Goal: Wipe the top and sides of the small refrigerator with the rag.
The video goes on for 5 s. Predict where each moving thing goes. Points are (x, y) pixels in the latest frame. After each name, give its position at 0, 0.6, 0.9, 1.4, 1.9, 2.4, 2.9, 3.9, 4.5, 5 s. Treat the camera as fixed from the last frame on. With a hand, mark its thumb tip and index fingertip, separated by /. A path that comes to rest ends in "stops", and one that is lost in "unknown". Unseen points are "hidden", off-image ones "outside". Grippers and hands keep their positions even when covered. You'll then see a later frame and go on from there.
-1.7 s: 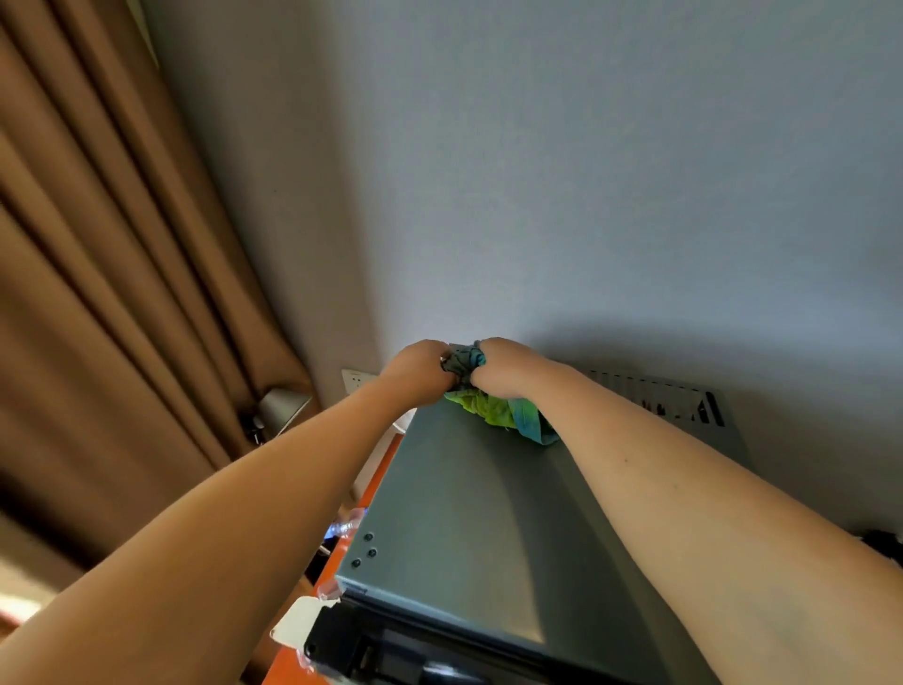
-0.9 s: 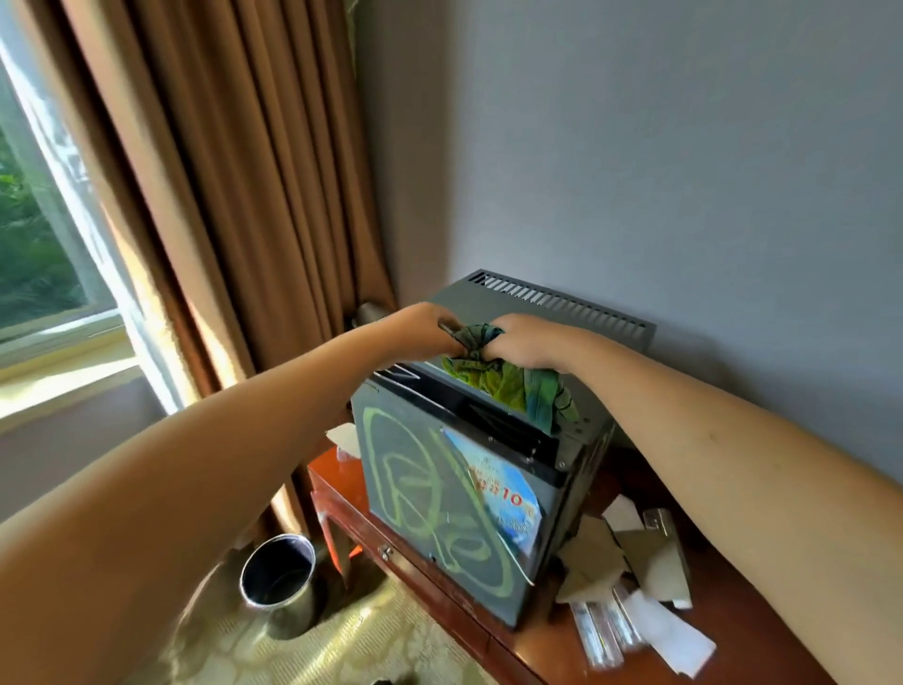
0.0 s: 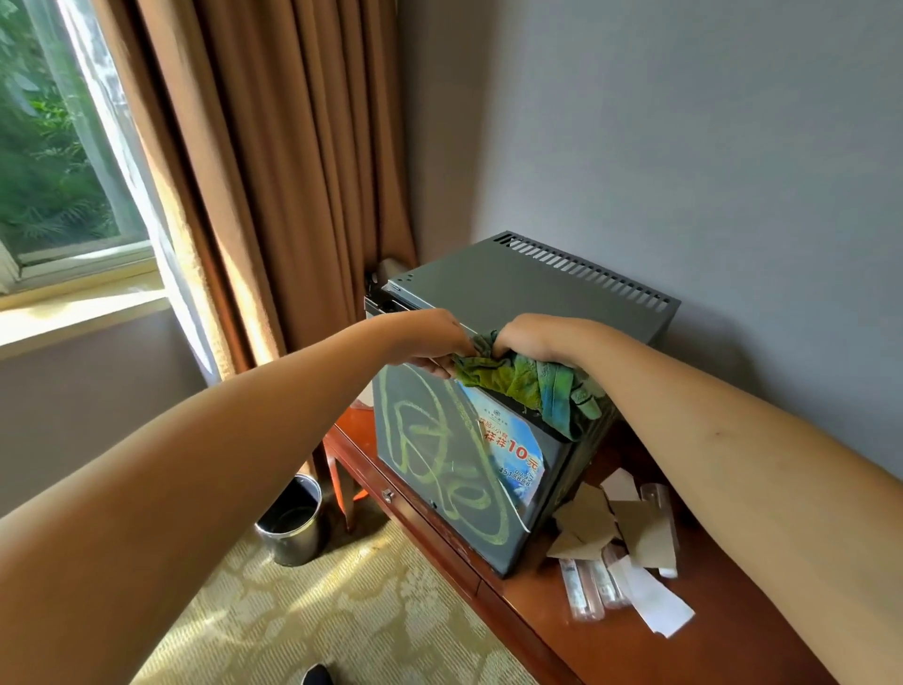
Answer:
green and blue rag: (519, 380) (405, 324) (397, 314) (395, 374) (392, 391) (393, 415) (409, 464) (433, 390) (447, 414) (421, 391)
left hand: (468, 352)/(465, 362) (367, 308)/(375, 312) (356, 302)/(365, 304) (358, 377)/(358, 363) (383, 453)/(392, 436) (381, 421)/(389, 408) (398, 431)/(384, 433) (448, 394)/(431, 382) (460, 403)/(439, 391) (422, 371)/(404, 365)
right hand: (494, 354)/(508, 363) (387, 302)/(392, 311) (393, 289)/(381, 280) (370, 357)/(371, 343) (396, 434)/(381, 419) (404, 470)/(377, 437) (438, 389)/(428, 394) (429, 333)/(431, 334) (430, 332)/(427, 332) (421, 327)/(422, 328)

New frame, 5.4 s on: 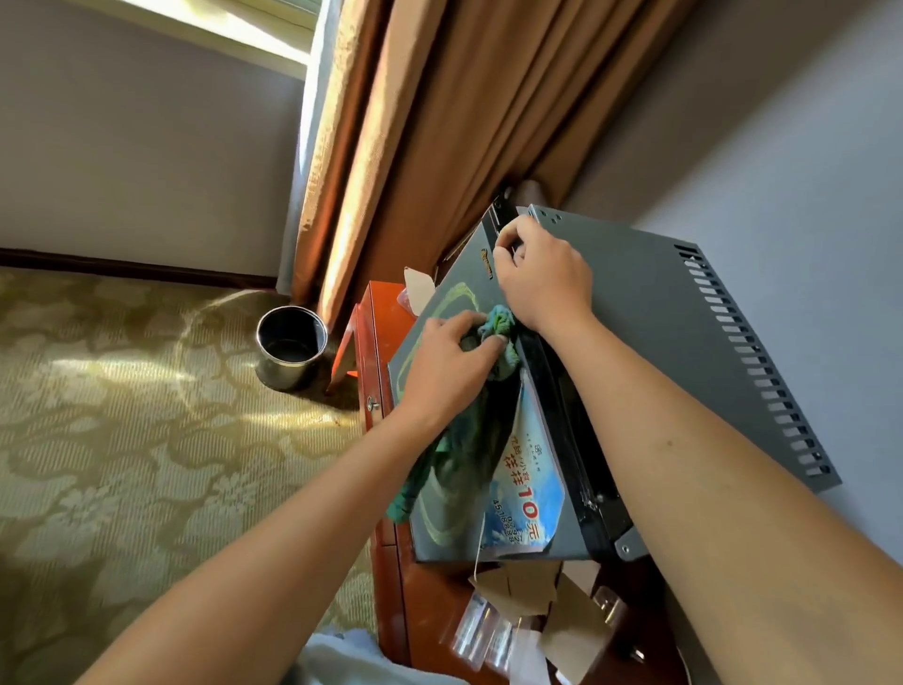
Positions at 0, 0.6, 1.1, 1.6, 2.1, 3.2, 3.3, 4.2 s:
green and blue rag: (477, 388) (464, 379) (463, 361) (458, 342) (442, 334) (443, 341) (447, 336) (435, 354)
left hand: (502, 330)/(492, 316) (485, 289)/(479, 281) (483, 273)/(484, 269) (476, 269)/(480, 268) (458, 270)/(463, 270) (458, 307)/(457, 325) (470, 292)/(467, 310) (452, 318)/(443, 334)
right hand: (508, 247)/(508, 249) (531, 226)/(510, 213) (532, 230)/(512, 217) (531, 230)/(507, 218) (528, 231)/(506, 221) (508, 233)/(506, 225) stops

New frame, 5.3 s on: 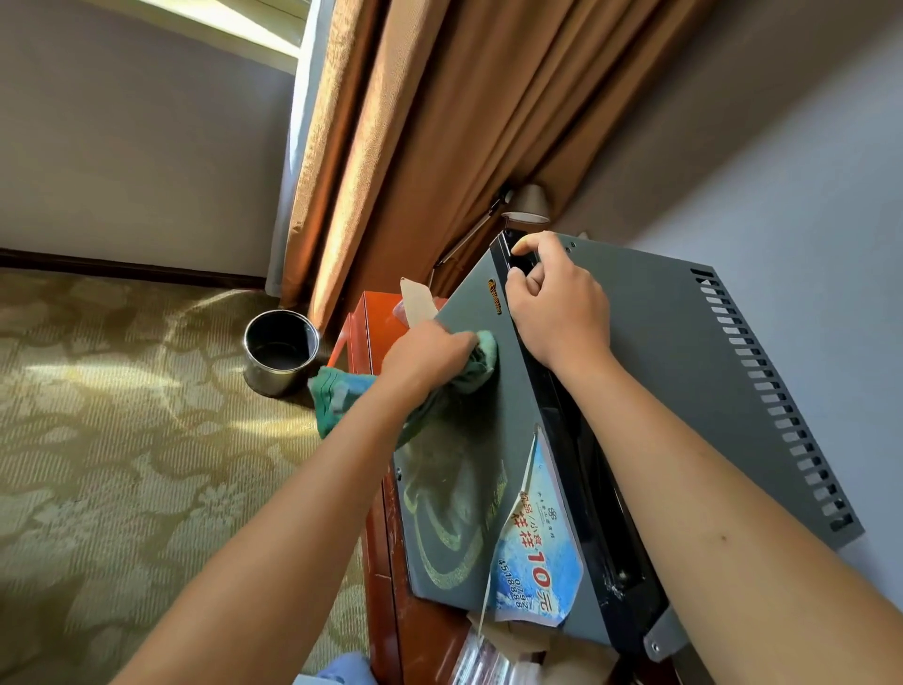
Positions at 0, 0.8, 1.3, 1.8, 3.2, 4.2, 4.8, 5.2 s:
green and blue rag: (437, 388) (433, 412) (436, 424) (448, 436) (437, 555) (469, 582) (496, 638) (467, 669)
left hand: (467, 332)/(458, 350) (452, 347)/(450, 367) (457, 349)/(455, 369) (456, 380)/(453, 404) (492, 480)/(475, 496) (511, 523)/(490, 536) (531, 576)/(527, 559) (488, 612)/(486, 593)
right hand: (520, 268)/(518, 255) (522, 270)/(520, 257) (522, 270)/(520, 257) (522, 270)/(519, 258) (537, 398)/(497, 377) (530, 409)/(494, 393) (520, 481)/(486, 452) (540, 520)/(491, 484)

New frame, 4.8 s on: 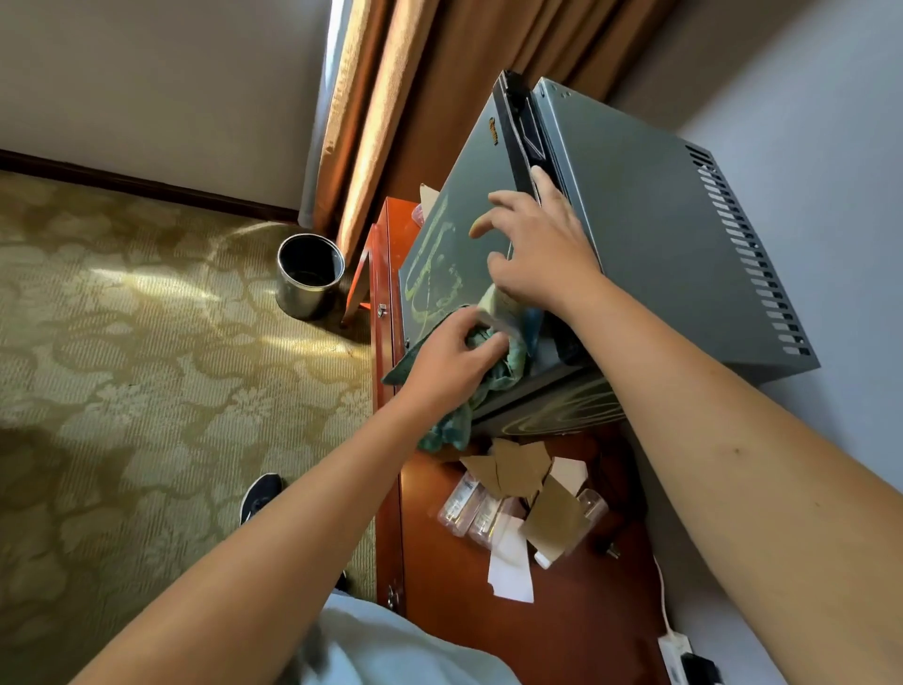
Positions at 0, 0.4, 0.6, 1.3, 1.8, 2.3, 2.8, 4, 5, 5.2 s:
green and blue rag: (473, 388) (450, 432) (454, 442) (441, 414) (437, 392) (429, 371) (426, 349) (401, 354) (418, 322) (401, 361)
left hand: (504, 340)/(503, 329) (470, 386)/(470, 378) (483, 368)/(484, 354) (467, 346)/(459, 362) (463, 331)/(457, 346) (455, 337)/(442, 352) (453, 323)/(438, 337) (434, 337)/(440, 346) (439, 283)/(443, 287) (432, 323)/(432, 331)
right hand: (499, 254)/(473, 234) (513, 282)/(475, 256) (518, 283)/(475, 259) (508, 315)/(490, 252) (493, 314)/(485, 246) (493, 313)/(489, 248) (487, 312)/(492, 258) (442, 335)/(441, 311) (445, 280)/(451, 276) (436, 320)/(439, 310)

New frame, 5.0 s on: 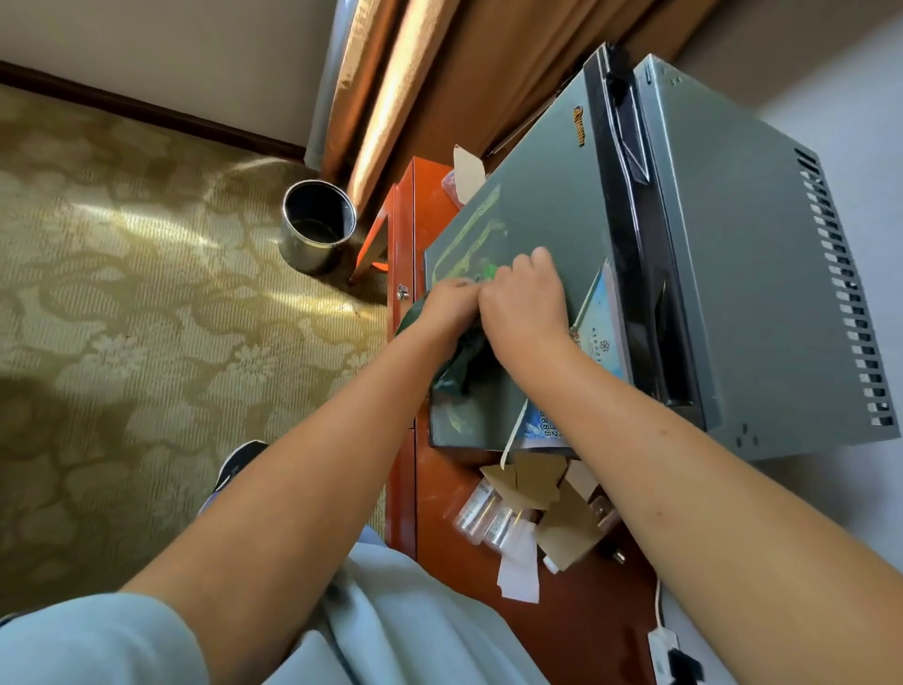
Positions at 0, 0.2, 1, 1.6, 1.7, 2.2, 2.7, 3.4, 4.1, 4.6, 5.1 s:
green and blue rag: (459, 346) (434, 385) (462, 296) (448, 273) (454, 254) (456, 220) (452, 209) (445, 239) (432, 245) (425, 258) (434, 286)
left hand: (485, 300)/(488, 305) (471, 342)/(469, 348) (501, 223)/(496, 236) (489, 212)/(482, 232) (478, 228)/(467, 234) (482, 207)/(475, 221) (474, 208)/(467, 217) (461, 247)/(453, 251) (468, 220)/(456, 217) (458, 241)/(445, 241) (458, 281)/(446, 288)
right hand: (496, 304)/(501, 296) (479, 346)/(481, 331) (508, 225)/(507, 221) (502, 215)/(504, 206) (492, 234)/(493, 224) (488, 212)/(489, 208) (481, 206)/(481, 204) (462, 248)/(461, 254) (465, 222)/(465, 227) (458, 234)/(456, 246) (458, 274)/(454, 284)

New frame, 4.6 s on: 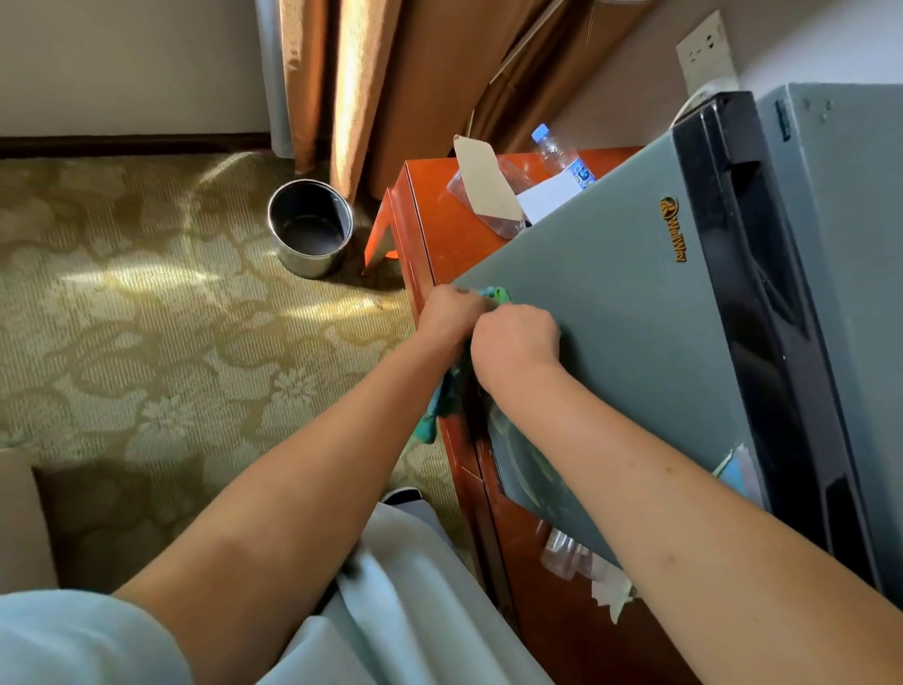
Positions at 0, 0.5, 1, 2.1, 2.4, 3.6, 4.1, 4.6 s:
green and blue rag: (463, 346) (480, 370) (462, 359) (496, 351) (488, 375) (549, 536) (543, 542) (530, 516)
left hand: (496, 306)/(481, 313) (505, 353)/(491, 359) (505, 366)/(495, 372) (510, 329)/(504, 343) (517, 360)/(517, 366) (570, 518)/(568, 528) (561, 518)/(556, 539) (536, 510)/(534, 519)
right hand: (499, 318)/(496, 322) (508, 367)/(503, 366) (514, 386)/(508, 379) (525, 357)/(519, 344) (534, 396)/(530, 376) (598, 584)/(590, 544) (579, 572)/(568, 541) (550, 558)/(544, 527)

